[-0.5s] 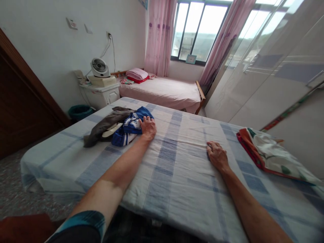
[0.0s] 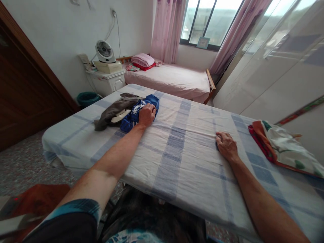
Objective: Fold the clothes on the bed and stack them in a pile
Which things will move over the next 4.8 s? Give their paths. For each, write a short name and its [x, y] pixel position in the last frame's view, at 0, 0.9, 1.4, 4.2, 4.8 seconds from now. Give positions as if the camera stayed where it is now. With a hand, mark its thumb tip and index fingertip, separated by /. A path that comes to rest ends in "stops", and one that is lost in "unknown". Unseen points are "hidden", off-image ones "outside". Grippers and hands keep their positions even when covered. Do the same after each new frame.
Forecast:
blue basketball jersey: [140, 113] [140, 112] [140, 112] [200, 122] [203, 120]
left hand: [156, 110]/[156, 110] [156, 111]/[157, 112] [157, 109]/[159, 109] [163, 100]/[164, 93] [167, 112]/[169, 113]
right hand: [218, 137]/[216, 133] [218, 136]/[216, 133] [218, 136]/[216, 133] [245, 126]/[249, 122] [248, 134]/[245, 135]

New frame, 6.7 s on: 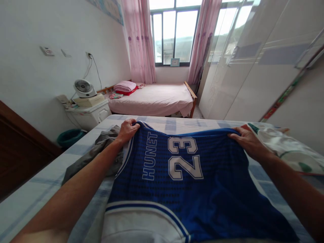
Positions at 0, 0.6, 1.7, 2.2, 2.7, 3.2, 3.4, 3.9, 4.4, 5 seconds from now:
blue basketball jersey: [187, 172] [190, 154] [187, 142] [186, 136] [189, 139] [189, 150] [190, 149] [189, 149] [186, 149] [191, 150]
left hand: [138, 124]/[139, 126] [134, 154]/[147, 148] [141, 141]/[141, 144] [145, 136]/[142, 130] [139, 137]/[139, 131] [141, 146]/[144, 141] [153, 148]/[153, 142] [147, 146]/[148, 146] [152, 153]/[155, 149] [144, 151]/[148, 150]
right hand: [229, 133]/[226, 131] [239, 161]/[233, 152] [247, 143]/[242, 143] [228, 144]/[230, 138] unknown

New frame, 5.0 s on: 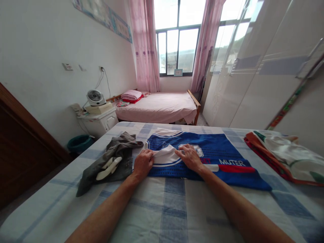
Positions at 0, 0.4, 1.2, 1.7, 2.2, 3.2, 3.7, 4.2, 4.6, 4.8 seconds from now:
blue basketball jersey: [197, 157] [198, 155] [195, 157] [196, 157] [200, 156] [192, 159] [192, 161] stops
left hand: [152, 157]/[156, 156] [150, 155]/[154, 153] [146, 157]/[152, 155] [160, 159]/[162, 152] [175, 150]/[177, 143] [153, 139]/[153, 139] [154, 142]/[156, 138] [153, 144]/[153, 140] [158, 149]/[162, 146] [157, 151]/[158, 144]
right hand: [176, 152]/[178, 152] [178, 153]/[176, 153] [179, 157]/[176, 161] [171, 162]/[166, 160] [180, 156]/[176, 148] [235, 144]/[232, 143] [239, 154]/[235, 152] [237, 156]/[232, 152] [195, 149]/[192, 147] [182, 146]/[183, 150]

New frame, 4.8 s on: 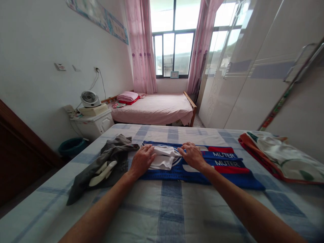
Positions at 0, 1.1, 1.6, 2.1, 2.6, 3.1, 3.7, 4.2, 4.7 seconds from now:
left hand: [154, 153]/[155, 147] [149, 149]/[149, 143] [150, 149]/[150, 143] [150, 149]/[150, 142] [146, 151]/[152, 150] [158, 156]/[158, 150] [149, 156]/[151, 153] [144, 151]/[140, 157] [153, 151]/[151, 154]
right hand: [179, 148]/[180, 152] [173, 148]/[171, 140] [176, 150]/[170, 147] [174, 149]/[171, 147] [173, 150]/[173, 145] [163, 160]/[161, 153] [188, 159]/[187, 149] [240, 166]/[242, 162] [241, 167]/[242, 162]

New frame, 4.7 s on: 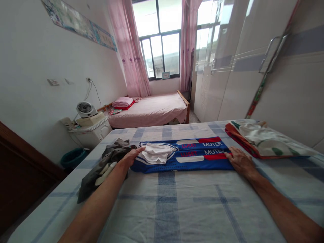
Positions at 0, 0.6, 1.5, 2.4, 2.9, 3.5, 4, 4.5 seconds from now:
blue basketball jersey: [182, 155] [185, 154] [214, 154] [210, 153] [210, 153] [181, 149] [180, 148] [181, 151]
left hand: [148, 149]/[147, 152] [149, 152]/[149, 150] [197, 141]/[196, 137] [185, 146]/[184, 142] [188, 143]/[184, 137] [169, 168]/[171, 159] [167, 160]/[170, 158] [168, 160]/[172, 159]
right hand: [226, 152]/[228, 148] [183, 154]/[181, 143] unknown

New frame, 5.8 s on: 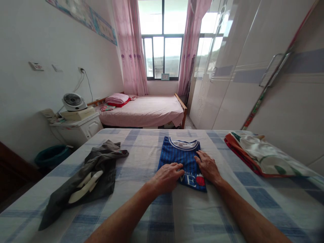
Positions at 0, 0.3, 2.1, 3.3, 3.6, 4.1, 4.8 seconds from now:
blue basketball jersey: [182, 162] [177, 150] [258, 152] stops
dark gray shirt with cream print: [89, 180] [89, 180] [89, 180] [86, 179] [84, 179] [137, 172] [162, 177]
left hand: [176, 179]/[186, 174] [169, 155]/[171, 159] [175, 159]/[177, 163] [129, 154]/[126, 150] [115, 159]/[114, 158] [177, 151]/[181, 150] [143, 156]/[143, 152]
right hand: [196, 156]/[195, 152] [199, 154]/[197, 162] [304, 168]/[309, 157] [199, 161]/[194, 156] [198, 162]/[193, 157] [196, 163]/[193, 159] [198, 162]/[204, 149]

